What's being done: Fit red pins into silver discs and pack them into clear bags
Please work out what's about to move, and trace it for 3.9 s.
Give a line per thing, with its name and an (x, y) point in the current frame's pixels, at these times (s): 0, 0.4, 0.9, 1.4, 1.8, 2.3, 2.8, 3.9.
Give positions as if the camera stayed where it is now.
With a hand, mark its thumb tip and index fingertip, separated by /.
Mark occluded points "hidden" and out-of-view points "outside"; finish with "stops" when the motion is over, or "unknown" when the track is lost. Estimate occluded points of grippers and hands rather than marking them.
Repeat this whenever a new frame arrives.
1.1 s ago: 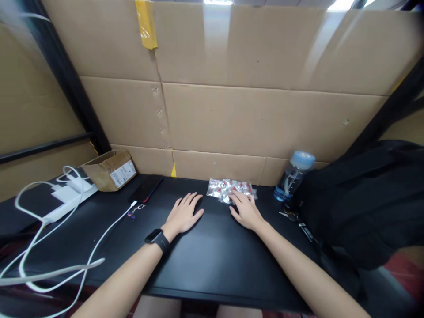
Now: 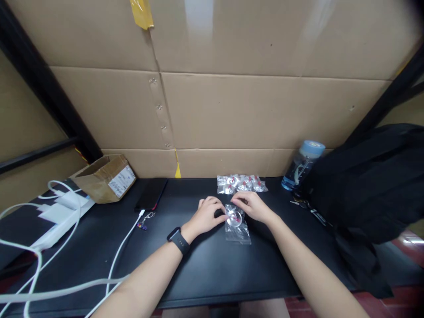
clear plastic bag: (237, 224) (233, 226) (235, 211) (227, 204) (230, 201) (203, 181) (191, 177) (193, 178)
clear plastic bag: hidden hidden hidden hidden hidden hidden (242, 188) (234, 199)
left hand: (228, 218)/(225, 214) (230, 219)/(226, 214) (231, 214)/(229, 210) (220, 198)/(220, 201) (219, 219)/(230, 208) (205, 190)/(209, 190) (195, 187)/(194, 181) (229, 199)/(229, 192)
right hand: (233, 202)/(231, 204) (238, 212)/(239, 213) (239, 197)/(240, 202) (234, 199)/(235, 189) (235, 195)/(240, 187) (238, 193)/(239, 187) (239, 195)/(237, 191) (237, 194)/(236, 192)

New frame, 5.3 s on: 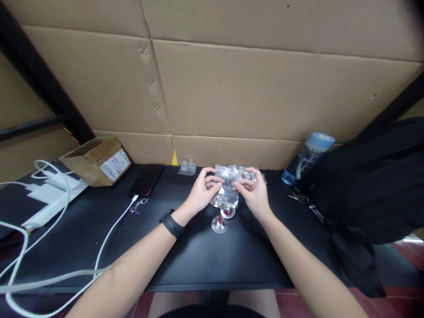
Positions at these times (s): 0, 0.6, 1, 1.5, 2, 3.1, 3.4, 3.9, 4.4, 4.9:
clear plastic bag: (226, 192) (225, 196) (223, 195) (225, 196) (188, 166) (185, 166) stops
clear plastic bag: hidden hidden hidden hidden hidden (242, 179) (238, 181) (225, 194) (226, 194) (227, 185)
left hand: (224, 184)/(220, 175) (225, 195)/(228, 175) (222, 188)/(220, 166) (223, 197)/(228, 194) (188, 172)/(192, 167) (187, 173)/(185, 162) (199, 174)/(199, 167) (222, 204)/(227, 187) (222, 191)/(224, 192) (219, 184)/(216, 177)
right hand: (235, 184)/(242, 172) (234, 189)/(230, 176) (231, 192)/(227, 184) (230, 190)/(227, 176) (233, 187)/(231, 177) (241, 182)/(240, 178) (235, 184)/(237, 178) (229, 189)/(232, 190) (231, 187)/(230, 187) (235, 183)/(240, 173)

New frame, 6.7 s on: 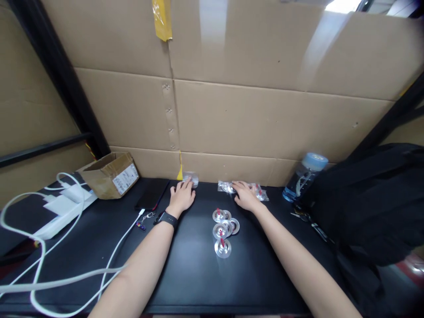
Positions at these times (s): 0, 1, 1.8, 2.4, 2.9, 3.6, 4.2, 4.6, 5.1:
clear plastic bag: hidden (239, 194) (230, 213) (231, 207) (230, 202) (231, 197) (191, 187) (192, 182) (192, 179)
left hand: (194, 191)/(195, 185) (193, 187)/(195, 182) (227, 223)/(232, 210) (230, 210)/(231, 209) (226, 199)/(222, 189) (233, 216)/(234, 201) (188, 191)/(191, 192) (189, 189)/(191, 183) (193, 182)/(193, 185)
right hand: (239, 197)/(230, 185) (240, 193)/(235, 187) (235, 203)/(233, 206) (238, 197)/(236, 199) (239, 198)/(241, 193) (238, 199)/(239, 189) (239, 198)/(240, 191) (238, 200)/(238, 192) (236, 202)/(235, 195)

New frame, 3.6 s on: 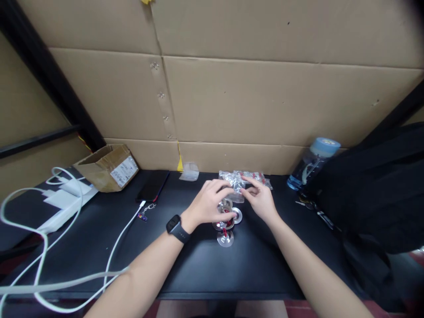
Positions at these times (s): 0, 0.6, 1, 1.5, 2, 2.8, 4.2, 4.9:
clear plastic bag: (231, 187) (190, 178) (191, 172) stops
clear plastic bag: hidden (226, 176) (226, 176) (226, 176) (226, 176) (226, 176) (226, 176) (227, 192)
left hand: (234, 207)/(235, 191) (188, 182)/(191, 183) (189, 180)/(192, 174) (194, 173)/(193, 176) (194, 174)/(196, 168) (195, 175)/(197, 163) (192, 177)/(193, 171) (226, 200)/(226, 182)
right hand: (240, 189)/(240, 178) (241, 188)/(241, 180) (240, 190)/(239, 182) (238, 192)/(237, 185) (237, 194)/(236, 187) (238, 193)/(235, 187) (227, 182)/(221, 175) (233, 189)/(229, 186)

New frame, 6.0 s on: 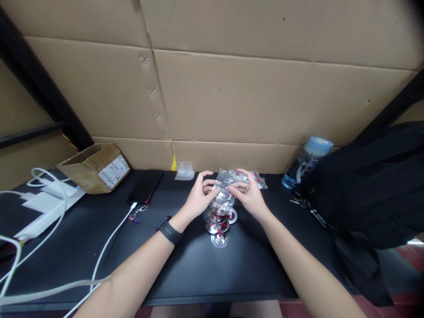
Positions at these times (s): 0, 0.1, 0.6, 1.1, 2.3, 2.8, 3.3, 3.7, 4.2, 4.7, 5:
clear plastic bag: (224, 193) (224, 193) (226, 190) (224, 191) (187, 172) (187, 169) (187, 170) stops
clear plastic bag: hidden hidden hidden hidden hidden (257, 180) (252, 183) (242, 183) (237, 187) (227, 194) (224, 196)
left hand: (220, 188)/(215, 176) (220, 188)/(215, 181) (221, 194)/(220, 174) (216, 190)/(220, 175) (183, 182)/(190, 176) (185, 182)/(190, 174) (186, 182)/(191, 180) (186, 183)/(190, 177) (192, 182)/(195, 174) (222, 201)/(224, 187) (224, 213)/(226, 187)
right hand: (230, 188)/(236, 172) (230, 188)/(236, 172) (235, 183)/(237, 180) (230, 192)/(228, 175) (240, 189)/(236, 181) (247, 187)/(247, 174) (254, 193)/(251, 184) (243, 191)/(242, 188) (235, 192)/(237, 183) (226, 200)/(226, 191) (226, 192)/(223, 191)

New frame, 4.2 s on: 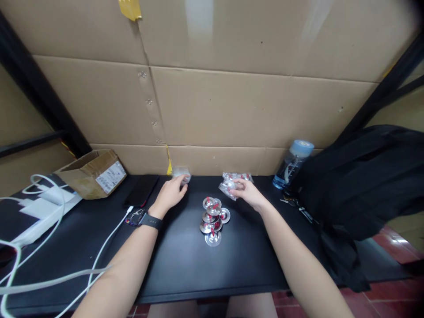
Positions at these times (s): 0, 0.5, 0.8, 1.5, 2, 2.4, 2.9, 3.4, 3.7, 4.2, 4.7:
clear plastic bag: (230, 188) (220, 195) (217, 197) (216, 196) (216, 188) (218, 189) (219, 188) (191, 176) (181, 176) stops
left hand: (188, 185)/(190, 177) (215, 202)/(217, 189) (217, 213)/(219, 189) (213, 199)/(214, 186) (210, 188)/(206, 180) (211, 191)/(212, 190) (213, 200)/(215, 181) (192, 184)/(197, 184) (176, 184)/(181, 181) (180, 188)/(187, 182) (180, 188)/(187, 183)
right hand: (228, 193)/(230, 185) (219, 200)/(219, 193) (219, 193)/(216, 192) (219, 194)/(217, 185) (222, 189)/(226, 178) (224, 187)/(224, 188) (224, 190)/(225, 174) (223, 190)/(225, 175) (235, 189)/(232, 178) (235, 190)/(234, 179) (241, 191)/(237, 183)

